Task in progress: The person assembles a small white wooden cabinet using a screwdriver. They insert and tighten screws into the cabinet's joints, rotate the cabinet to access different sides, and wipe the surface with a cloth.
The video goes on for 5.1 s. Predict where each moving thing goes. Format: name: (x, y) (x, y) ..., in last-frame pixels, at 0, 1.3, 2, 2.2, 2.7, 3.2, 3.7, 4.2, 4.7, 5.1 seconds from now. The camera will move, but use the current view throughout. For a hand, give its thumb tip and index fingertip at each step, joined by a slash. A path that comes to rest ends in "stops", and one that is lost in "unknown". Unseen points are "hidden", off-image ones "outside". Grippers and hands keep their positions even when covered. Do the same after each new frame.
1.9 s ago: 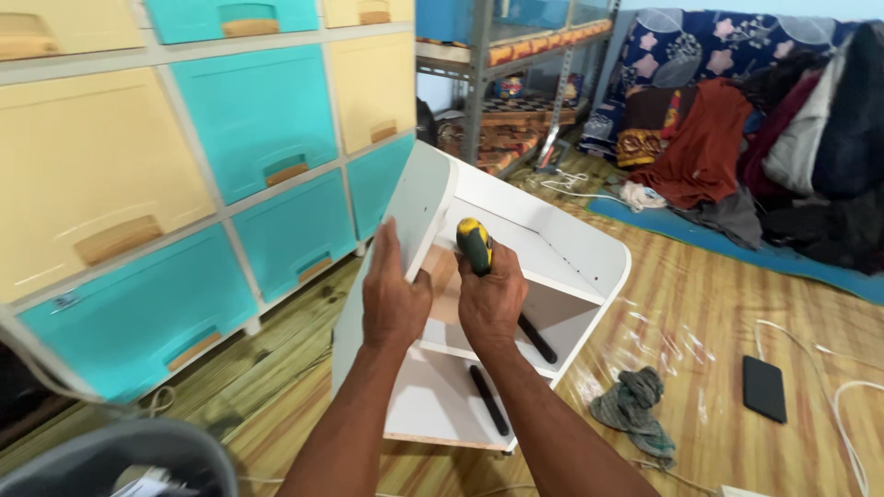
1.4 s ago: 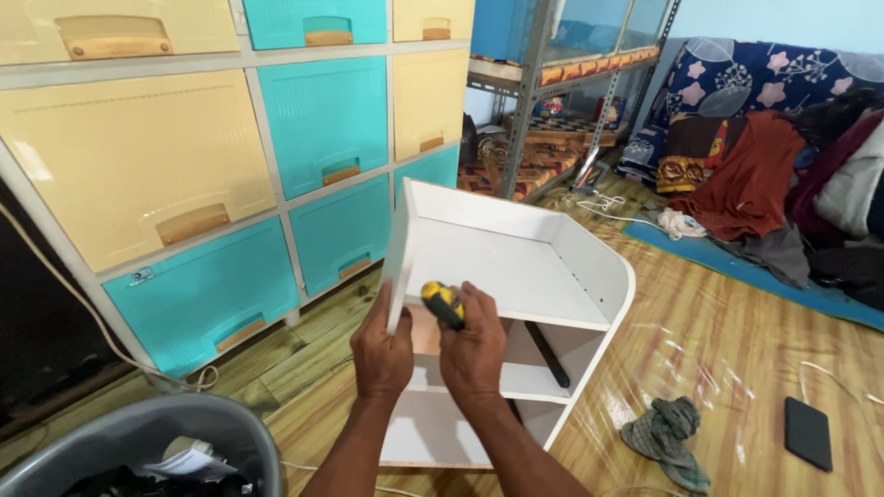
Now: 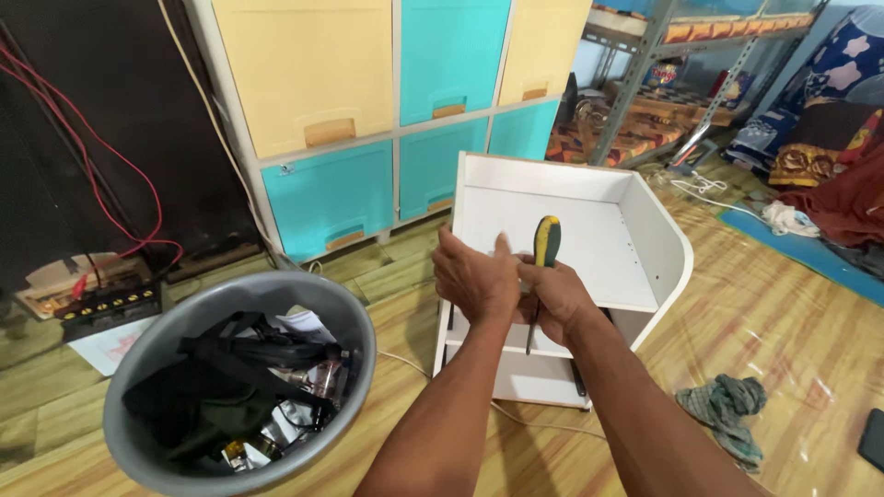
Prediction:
small white wooden cabinet: (550, 283) (536, 283) (613, 293) (598, 294) (597, 292) (608, 289) (607, 293) (600, 292) stops
green and yellow screwdriver: (546, 251) (624, 189) (715, 228) (701, 235) (647, 287) (668, 275) (681, 275) (620, 194) (607, 196) (607, 196)
left hand: (500, 242)/(443, 229) (501, 188)/(470, 172) (604, 192)/(580, 155) (657, 241)/(637, 262) (607, 307)/(613, 341) (614, 288)/(620, 300) (612, 296)/(616, 308) (597, 277)/(601, 295) (595, 284)/(602, 302) (592, 285)/(597, 300)
right hand: (513, 261)/(508, 263) (642, 208)/(646, 204) (734, 248)/(743, 247) (726, 250)/(734, 253) (667, 300)/(669, 299) (671, 292)/(689, 290) (685, 294)/(702, 293) (624, 209)/(633, 182) (621, 207)/(625, 174) (618, 204)/(621, 176)

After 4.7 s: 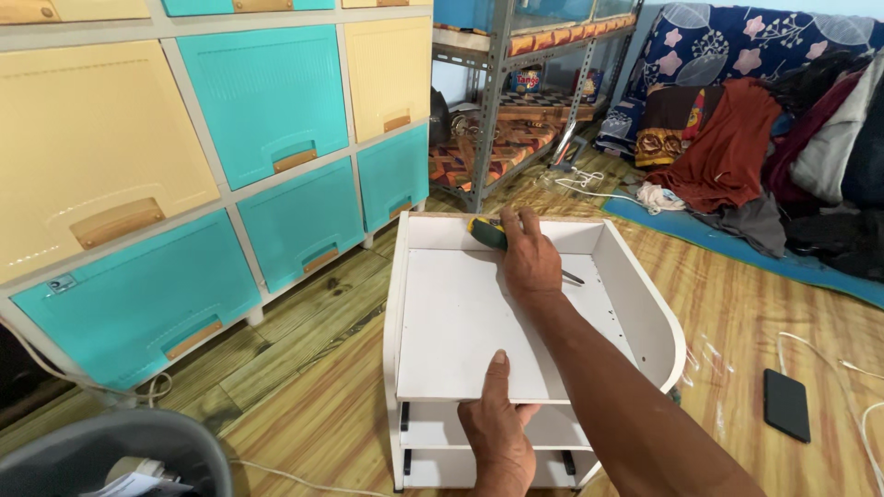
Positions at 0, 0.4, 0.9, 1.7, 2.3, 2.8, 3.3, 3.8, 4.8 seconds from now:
small white wooden cabinet: (504, 356) (501, 358) (507, 359) (511, 374) (512, 370) (495, 335) (481, 336) (471, 330) (461, 330)
green and yellow screwdriver: (493, 236) (493, 237) (524, 318) (616, 340) (673, 319) (617, 310) (611, 316) (573, 326) (585, 257)
left hand: (496, 354)/(510, 366) (492, 360)/(503, 365) (459, 379)/(467, 395) (565, 394)/(566, 415) (471, 360)/(369, 359) (398, 322)/(341, 309) (422, 340)/(376, 326) (412, 314)/(360, 300) (563, 405)/(513, 370)
right hand: (511, 246)/(507, 209) (506, 244)/(503, 213) (494, 329)/(534, 339) (615, 358)/(636, 311) (644, 324)/(668, 332) (604, 328)/(627, 329) (593, 336)/(615, 341) (559, 350)/(588, 353) (563, 275)/(579, 263)

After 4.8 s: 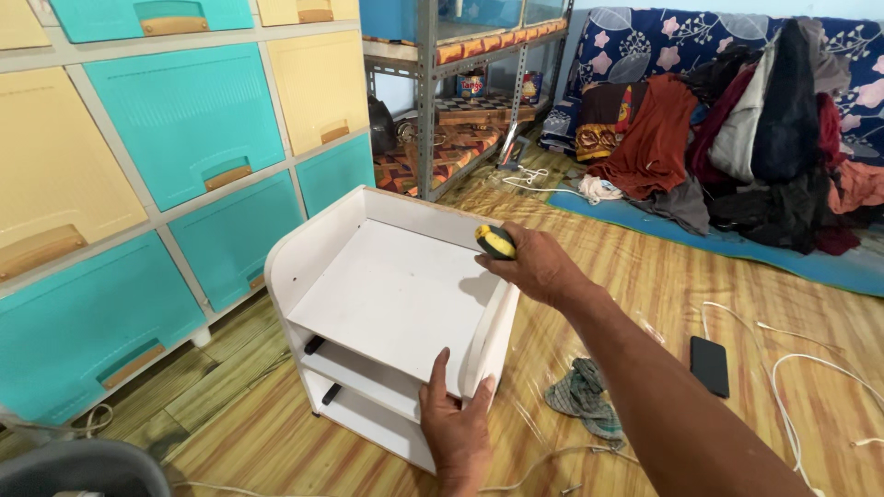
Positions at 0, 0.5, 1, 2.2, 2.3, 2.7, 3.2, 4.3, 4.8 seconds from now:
small white wooden cabinet: (391, 324) (396, 321) (396, 315) (398, 325) (397, 322) (395, 318) (394, 318) (450, 315) (445, 311)
green and yellow screwdriver: (499, 244) (544, 222) (541, 241) (555, 278) (554, 280) (534, 284) (514, 271) (529, 326) (531, 335)
left hand: (491, 385)/(447, 358) (492, 387)/(455, 361) (490, 388)/(462, 361) (468, 384)/(437, 367) (456, 386)/(427, 367) (358, 387)/(358, 388) (377, 335)/(325, 325) (479, 281)/(459, 314) (474, 303)/(420, 317)
right hand: (480, 263)/(496, 251) (516, 235)/(526, 230) (523, 226)/(521, 246) (540, 263)/(527, 274) (538, 265)/(525, 275) (512, 279)/(506, 296) (493, 275)/(492, 278) (502, 328)/(504, 328) (498, 335)/(498, 330)

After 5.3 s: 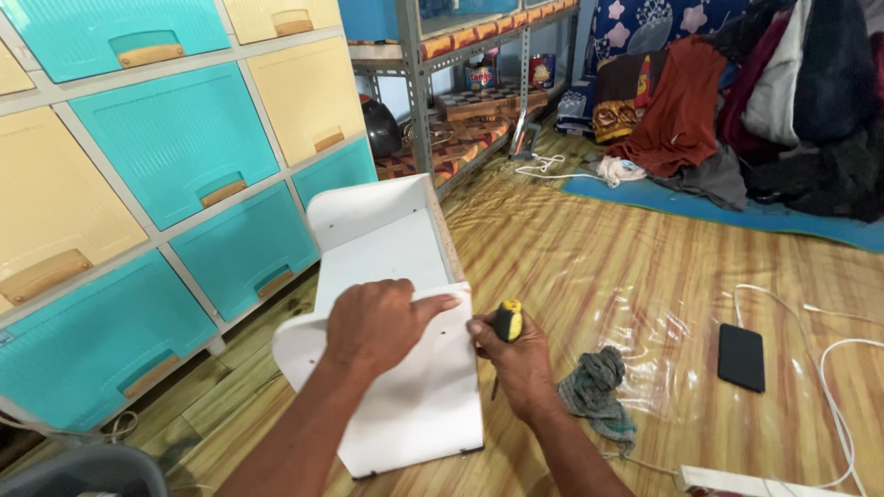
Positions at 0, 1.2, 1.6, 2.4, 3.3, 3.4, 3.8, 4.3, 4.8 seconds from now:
small white wooden cabinet: (391, 324) (373, 309) (378, 309) (407, 330) (390, 357) (391, 364) (380, 370) (382, 363) (408, 341)
green and yellow screwdriver: (507, 324) (498, 243) (506, 232) (515, 217) (444, 305) (446, 317) (418, 323) (424, 312) (428, 318)
left hand: (455, 304)/(401, 317) (464, 254)/(455, 215) (465, 239)/(446, 229) (442, 395)/(478, 324) (426, 385)/(440, 353) (414, 391)/(422, 372) (393, 384)/(398, 372) (361, 444)/(365, 411) (403, 325)/(409, 324)
right hand: (469, 326)/(478, 325) (463, 263)/(515, 232) (490, 255)/(523, 230) (504, 238)/(524, 214) (443, 338)/(432, 312) (446, 371)/(438, 335) (430, 375)/(426, 346) (439, 355)/(439, 335) (445, 358)/(436, 331)

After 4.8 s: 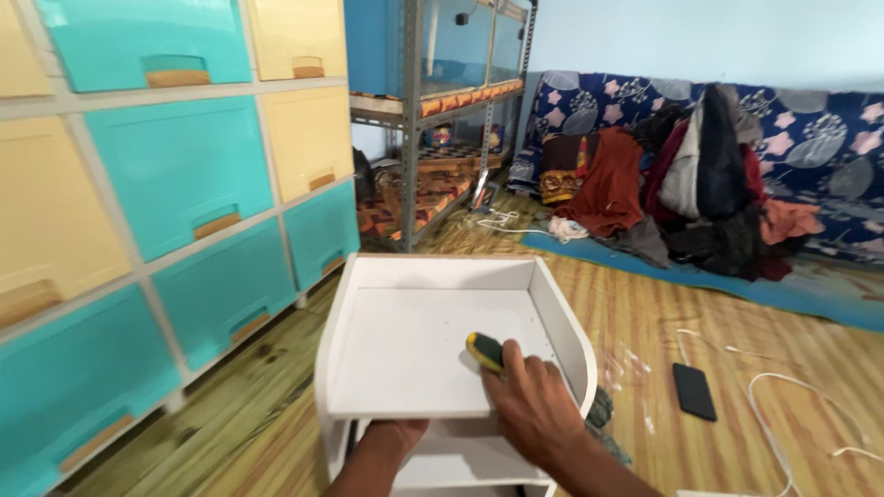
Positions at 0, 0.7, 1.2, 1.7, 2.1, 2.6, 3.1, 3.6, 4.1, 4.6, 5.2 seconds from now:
small white wooden cabinet: (449, 380) (447, 371) (450, 371) (444, 349) (452, 333) (447, 330) (447, 333) (447, 338) (448, 356) (446, 373) (454, 390)
green and yellow screwdriver: (488, 353) (489, 354) (495, 336) (478, 256) (477, 232) (458, 236) (457, 236) (457, 257) (466, 279) (468, 323) (482, 369)
left hand: (431, 365)/(429, 364) (446, 319)/(450, 322) (446, 305)/(448, 315) (499, 398)/(478, 366) (464, 359)/(461, 356) (456, 358)/(457, 354) (450, 360)/(458, 359) (467, 379)/(454, 368) (469, 412)/(463, 368) (461, 470)/(461, 408) outside/(475, 433)
right hand: (508, 391)/(497, 365) (508, 393)/(491, 367) (514, 370)/(498, 349) (492, 282)/(484, 286) (485, 256)/(481, 255) (468, 257)/(479, 264) (470, 258)/(477, 266) (469, 282)/(477, 284) (478, 318)/(481, 308) (467, 393)/(473, 342) (482, 458)/(476, 374)

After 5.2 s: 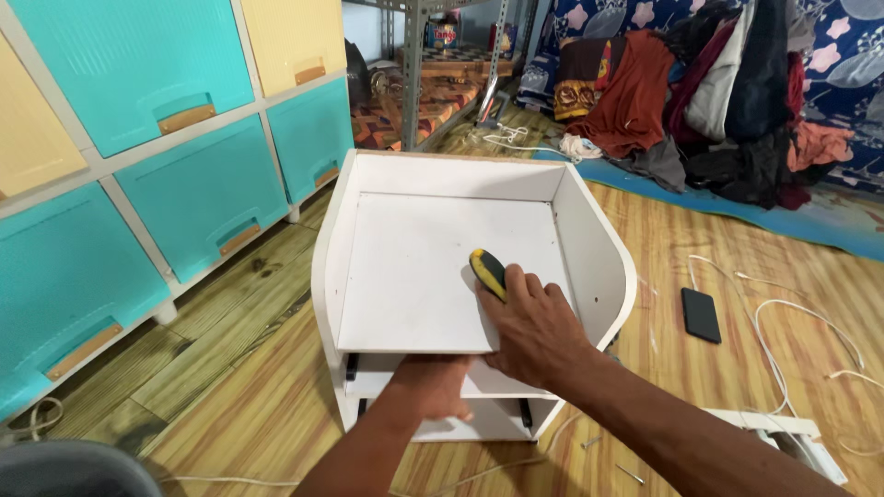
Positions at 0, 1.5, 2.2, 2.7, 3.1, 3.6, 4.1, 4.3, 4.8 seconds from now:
small white wooden cabinet: (459, 297) (448, 294) (458, 302) (458, 285) (452, 275) (453, 264) (455, 247) (450, 245) (448, 245)
green and yellow screwdriver: (492, 275) (485, 361) (474, 354) (477, 311) (470, 276) (473, 255) (466, 226) (483, 222) (476, 213)
left hand: (467, 411)/(478, 341) (434, 323)/(414, 341) (411, 315)/(384, 263) (340, 236)/(363, 209) (337, 232)/(349, 129) (334, 197)/(342, 135) (359, 177)/(353, 107) (367, 169)/(349, 99) (362, 188)/(351, 102)
right hand: (489, 364)/(485, 280) (474, 373)/(473, 355) (458, 317)/(454, 318) (461, 275)/(460, 283) (453, 248)/(452, 251) (455, 231)/(456, 235) (441, 186)/(446, 198) (455, 194)/(459, 196) (481, 158)/(472, 190)

